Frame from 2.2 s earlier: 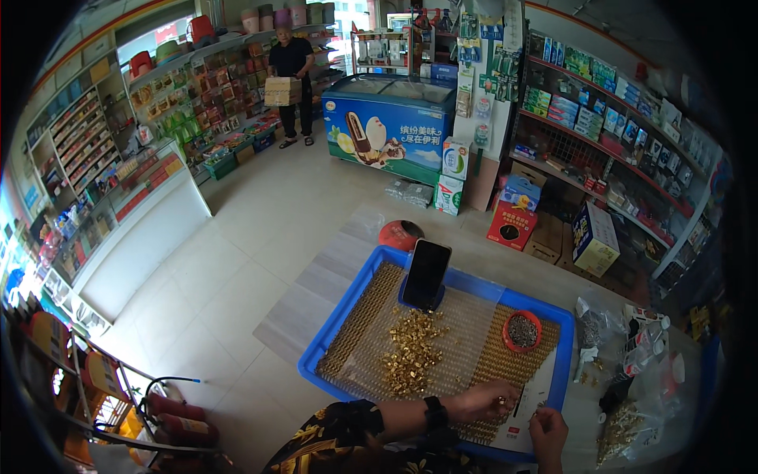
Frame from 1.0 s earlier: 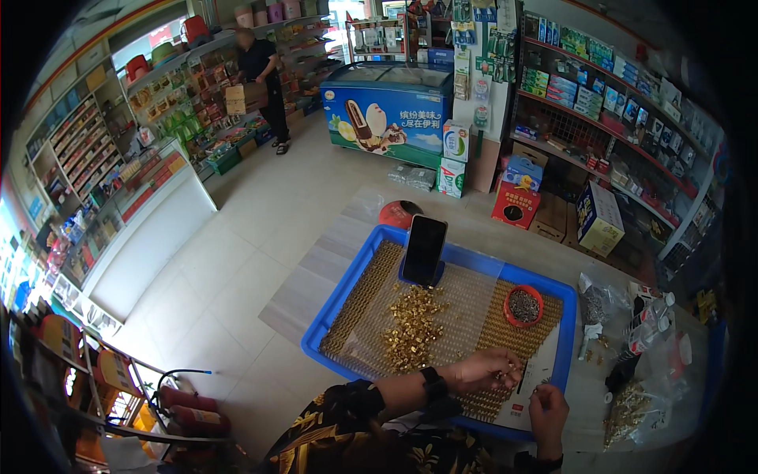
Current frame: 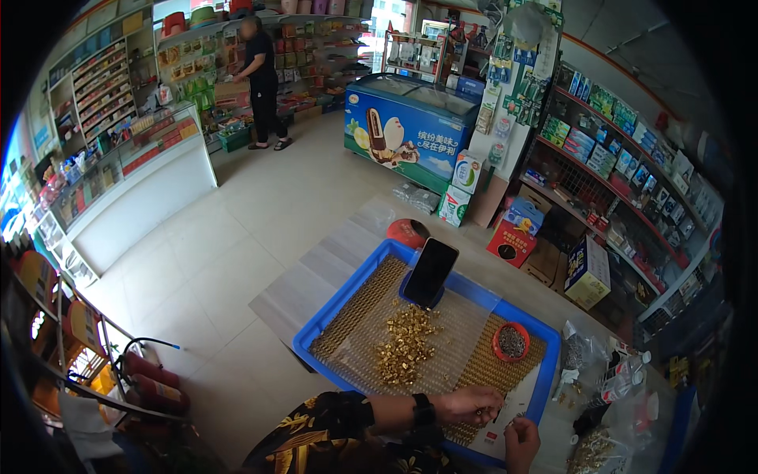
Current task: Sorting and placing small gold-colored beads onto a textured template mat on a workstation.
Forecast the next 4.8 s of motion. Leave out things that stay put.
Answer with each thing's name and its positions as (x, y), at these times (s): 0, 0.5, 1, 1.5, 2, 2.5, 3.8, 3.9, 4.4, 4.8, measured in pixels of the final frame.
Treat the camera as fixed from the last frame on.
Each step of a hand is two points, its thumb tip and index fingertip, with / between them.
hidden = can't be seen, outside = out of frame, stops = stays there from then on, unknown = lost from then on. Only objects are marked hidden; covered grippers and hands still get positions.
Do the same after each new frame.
small gold bead: hidden (493, 417) (498, 422) (493, 414) (499, 405) (492, 399) (493, 400) (493, 399) hidden hidden
right hand: (510, 427)/(515, 421) (493, 426)/(497, 420) (496, 429)/(501, 421) (495, 420)/(500, 412) (528, 403)/(531, 398) (502, 420)/(506, 413) (504, 420)/(508, 417) (509, 427)/(511, 425) (509, 443)/(514, 440) (514, 434)/(519, 432)

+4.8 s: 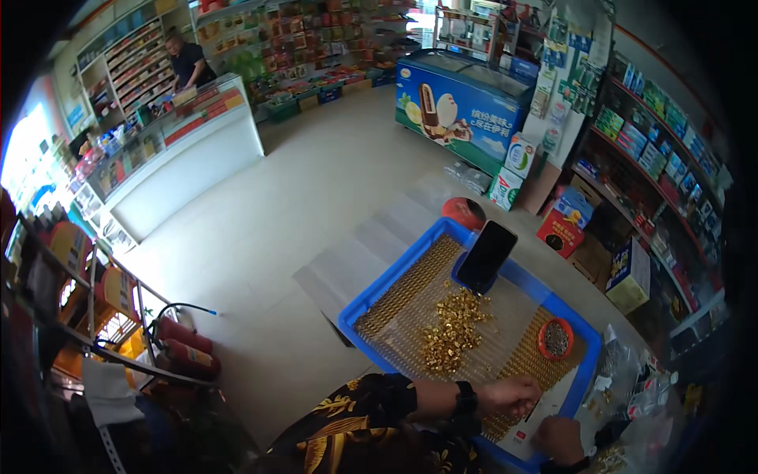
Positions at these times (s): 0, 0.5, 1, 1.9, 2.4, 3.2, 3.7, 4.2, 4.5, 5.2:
right hand: (541, 434)/(546, 433) (542, 406)/(543, 404) (539, 407)/(542, 407) (546, 406)/(544, 401) (616, 368)/(619, 361) (600, 386)/(602, 382) (533, 404)/(537, 401) (534, 407)/(538, 401) (542, 406)/(546, 398) (541, 401)/(546, 396)

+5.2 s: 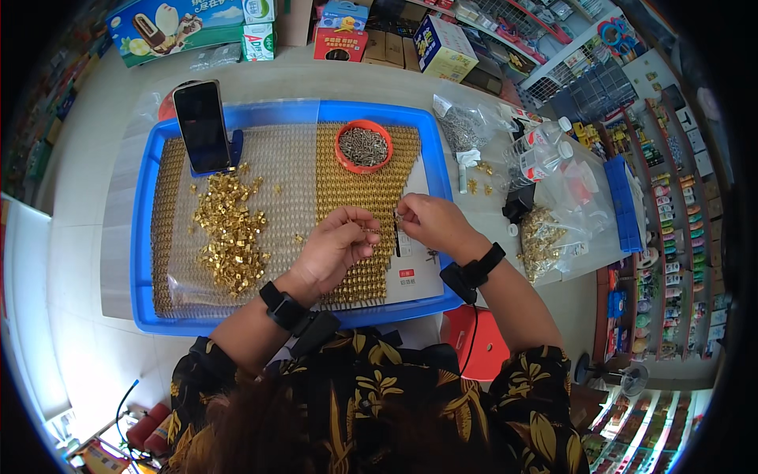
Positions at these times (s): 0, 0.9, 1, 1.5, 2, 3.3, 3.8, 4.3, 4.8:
small gold bead: hidden hidden hidden hidden (376, 232) (389, 239) (395, 229) stops
left hand: (363, 229)/(369, 217) (362, 227)/(369, 221) (362, 226)/(369, 220) (364, 220)/(370, 225) (369, 227)/(377, 221) (383, 233)/(388, 238) (388, 230)/(387, 232) (389, 230)/(391, 230) (389, 226)/(392, 227)
right hand: (404, 222)/(405, 212) (404, 216)/(406, 207) (403, 215)/(405, 206) (422, 221)/(426, 217) (430, 227)/(432, 227) (392, 246)/(397, 237) (401, 233)/(404, 226) stops

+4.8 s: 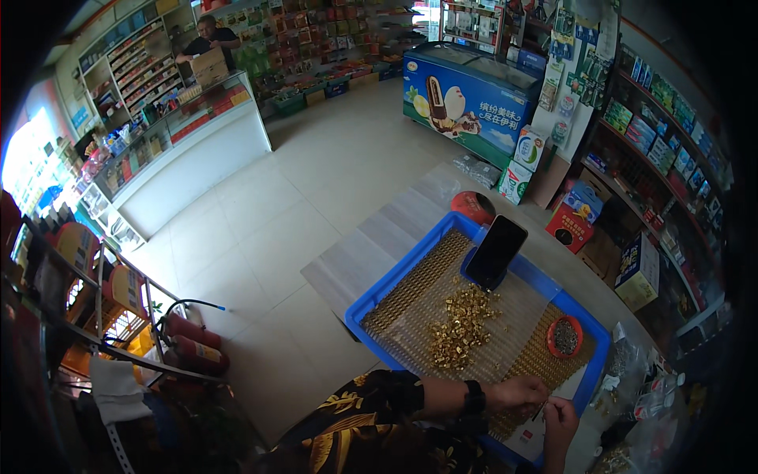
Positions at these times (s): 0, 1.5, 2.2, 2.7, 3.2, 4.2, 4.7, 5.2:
right hand: (548, 407)/(550, 404) (551, 403)/(552, 399) (547, 411)/(551, 409) (544, 415)/(547, 413) (544, 401)/(546, 397) (544, 411)/(548, 406) (545, 406)/(550, 404) (559, 417)/(560, 416)

